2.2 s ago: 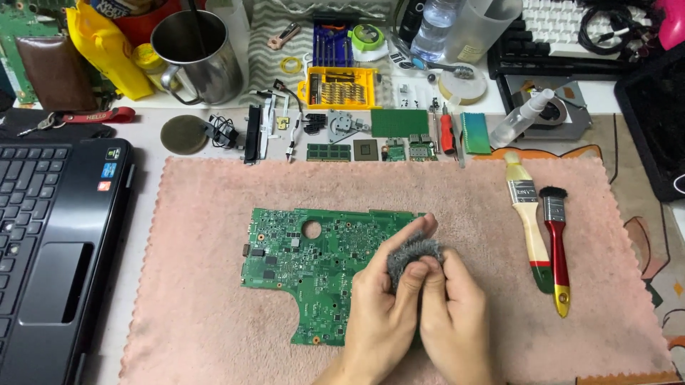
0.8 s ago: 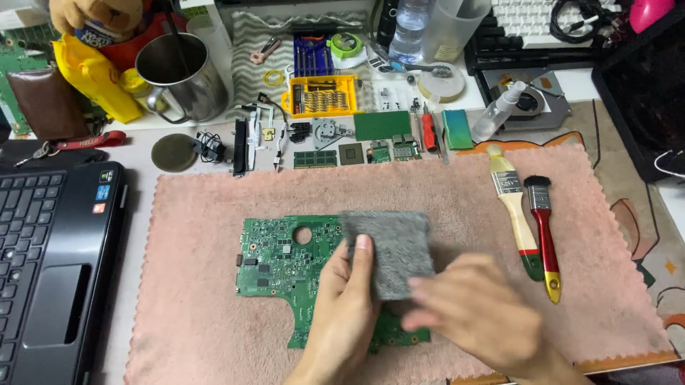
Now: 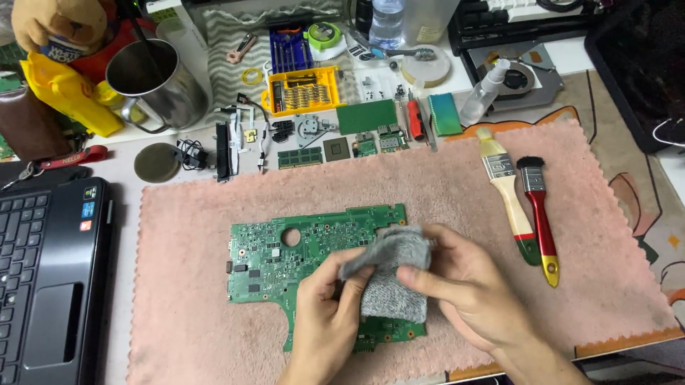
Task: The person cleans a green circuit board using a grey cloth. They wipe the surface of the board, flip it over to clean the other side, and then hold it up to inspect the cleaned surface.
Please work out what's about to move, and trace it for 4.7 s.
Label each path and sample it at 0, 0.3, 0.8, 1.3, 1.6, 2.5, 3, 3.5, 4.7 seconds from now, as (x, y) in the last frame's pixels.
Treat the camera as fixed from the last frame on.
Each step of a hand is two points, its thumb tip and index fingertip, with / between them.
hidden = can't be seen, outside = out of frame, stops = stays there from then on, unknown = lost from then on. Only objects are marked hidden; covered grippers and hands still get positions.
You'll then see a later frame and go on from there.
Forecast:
green circuit board: (300, 267) (300, 267) (300, 267) (300, 267) (300, 267) (300, 267) (325, 289) (329, 282) (327, 252)
grey cloth: (394, 273) (391, 278) (390, 278) (399, 294) (403, 302) (405, 248) (403, 205) (398, 208) (453, 168)
left hand: (367, 266)/(376, 254) (366, 272)/(382, 259) (364, 266)/(380, 248) (364, 292)/(373, 303) (362, 303)/(375, 317) (364, 244)/(372, 222) (381, 248)/(357, 210) (380, 248)/(351, 205) (383, 195)/(396, 200)
right hand: (402, 276)/(396, 238) (409, 268)/(410, 234) (413, 267)/(396, 251) (425, 287)/(435, 301) (437, 297)/(447, 315) (417, 259)/(394, 233) (385, 213)/(398, 213) (396, 215)/(388, 211) (439, 152)/(439, 155)

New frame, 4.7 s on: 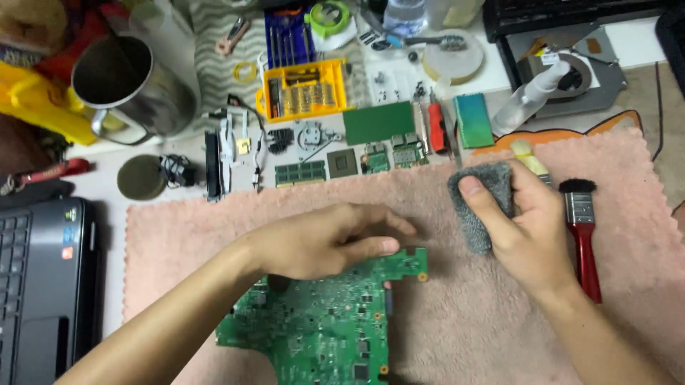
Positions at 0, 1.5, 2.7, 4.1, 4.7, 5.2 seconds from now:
green circuit board: (326, 315) (349, 330) (342, 329) (366, 330) (357, 343) (366, 331)
grey cloth: (484, 201) (417, 222) (385, 231) (384, 256) (379, 237) (368, 241)
left hand: (396, 245)/(412, 243) (354, 232)/(389, 215) (291, 194)/(390, 213) unknown
right hand: (468, 182)/(466, 182) (392, 232)/(394, 225) (365, 237)/(367, 230) (376, 253)/(371, 237) (365, 249)/(362, 242) (351, 257)/(352, 254)

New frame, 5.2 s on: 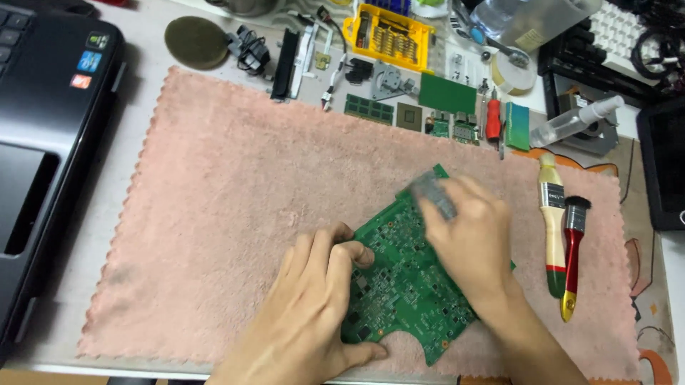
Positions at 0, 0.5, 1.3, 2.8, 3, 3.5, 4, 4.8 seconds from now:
green circuit board: (401, 278) (404, 276) (406, 273) (446, 263) stops
grey cloth: (431, 194) (439, 190) (438, 214) (472, 279) (488, 256) (475, 258) (452, 278) (498, 289)
left hand: (384, 362)/(364, 264) (385, 361)/(358, 264) (386, 355)/(362, 263) (484, 275)/(465, 255) (490, 317)/(473, 250) (454, 298)/(472, 246) (431, 277)/(447, 252) (483, 315)/(469, 253)
right hand: (408, 205)/(407, 204) (410, 203)/(415, 208) (413, 223)/(417, 227) (459, 282)/(451, 253) (495, 260)/(478, 240) (479, 242)/(444, 229) (442, 276)/(437, 256) (484, 284)/(455, 268)

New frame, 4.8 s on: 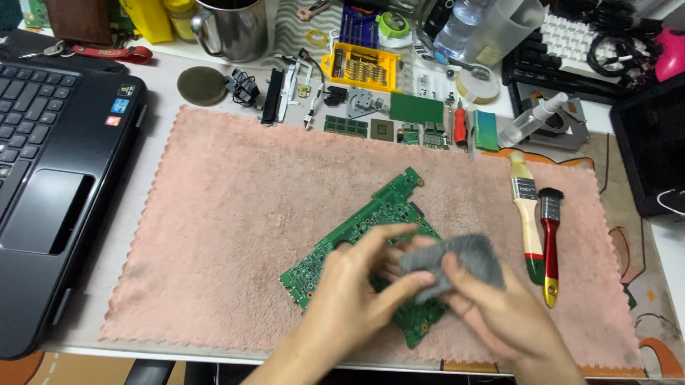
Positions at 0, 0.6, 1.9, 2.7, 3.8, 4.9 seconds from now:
green circuit board: (369, 230) (352, 271) (308, 298) (320, 312) (350, 295) (373, 294)
grey cloth: (455, 264) (408, 190) (403, 209) (328, 271) (372, 256) (319, 299)
left hand: (434, 282)/(420, 230) (338, 352)/(297, 232) (339, 352)/(264, 244) (332, 350)/(239, 252) (340, 355)/(258, 246) (328, 359)/(254, 254)
right hand: (447, 264)/(426, 254) (432, 211)/(409, 156) (421, 241)/(375, 185) (362, 293)/(314, 232) (408, 284)/(367, 221) (343, 330)/(303, 270)

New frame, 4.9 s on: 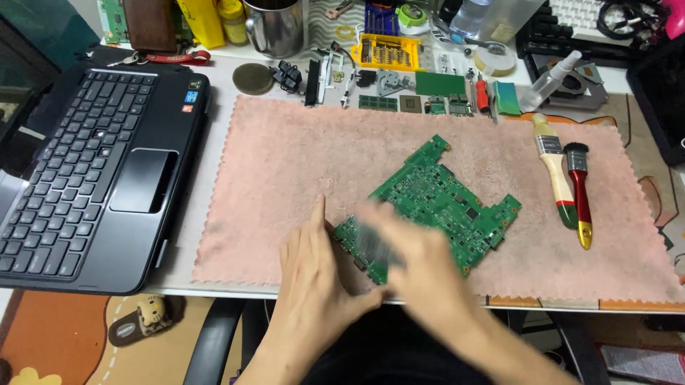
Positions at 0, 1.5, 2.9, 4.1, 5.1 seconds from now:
green circuit board: (428, 209) (435, 209) (429, 200) (415, 202) (412, 206)
grey cloth: (372, 242) (442, 288) (451, 158) (446, 305) (477, 273)
left hand: (385, 294)/(319, 199) (396, 294)/(327, 205) (364, 221)/(371, 99) (397, 273)/(405, 148) (397, 273)/(405, 162)
right hand: (395, 271)/(358, 216) (454, 284)/(397, 266) (462, 169)/(431, 125) (486, 315)/(420, 254) (503, 280)/(459, 234)

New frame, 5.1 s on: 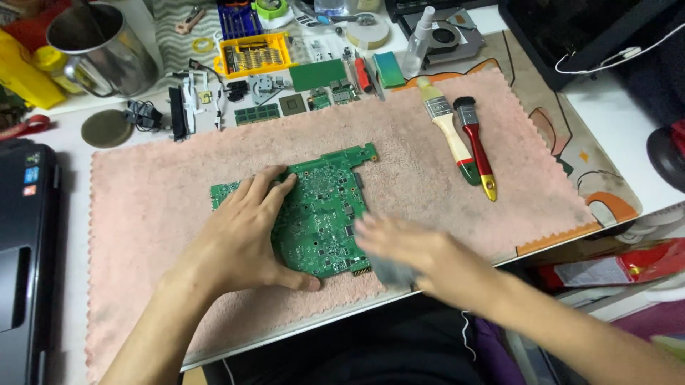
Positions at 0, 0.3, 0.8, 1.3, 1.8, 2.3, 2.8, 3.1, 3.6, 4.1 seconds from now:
green circuit board: (312, 219) (315, 218) (316, 222) (302, 221) (280, 210) (330, 207) (325, 207) stops
grey cloth: (392, 267) (444, 251) (357, 172) (406, 94) (394, 102) (433, 117) (423, 119) (418, 117) stops
left hand: (316, 294)/(292, 175) (316, 296)/(292, 175) (316, 300)/(293, 176) (290, 291)/(249, 156) (248, 253)/(169, 137) (233, 260)/(137, 146) (236, 258)/(144, 147) (235, 257)/(146, 146) stops
right hand: (422, 263)/(359, 238) (467, 261)/(403, 235) (391, 178)/(325, 155) (401, 91)/(390, 78) (386, 98)/(387, 91) (414, 136)/(415, 148) (400, 128)/(406, 141) (396, 129)/(399, 131) (388, 122)/(393, 107) (390, 118)/(396, 104)

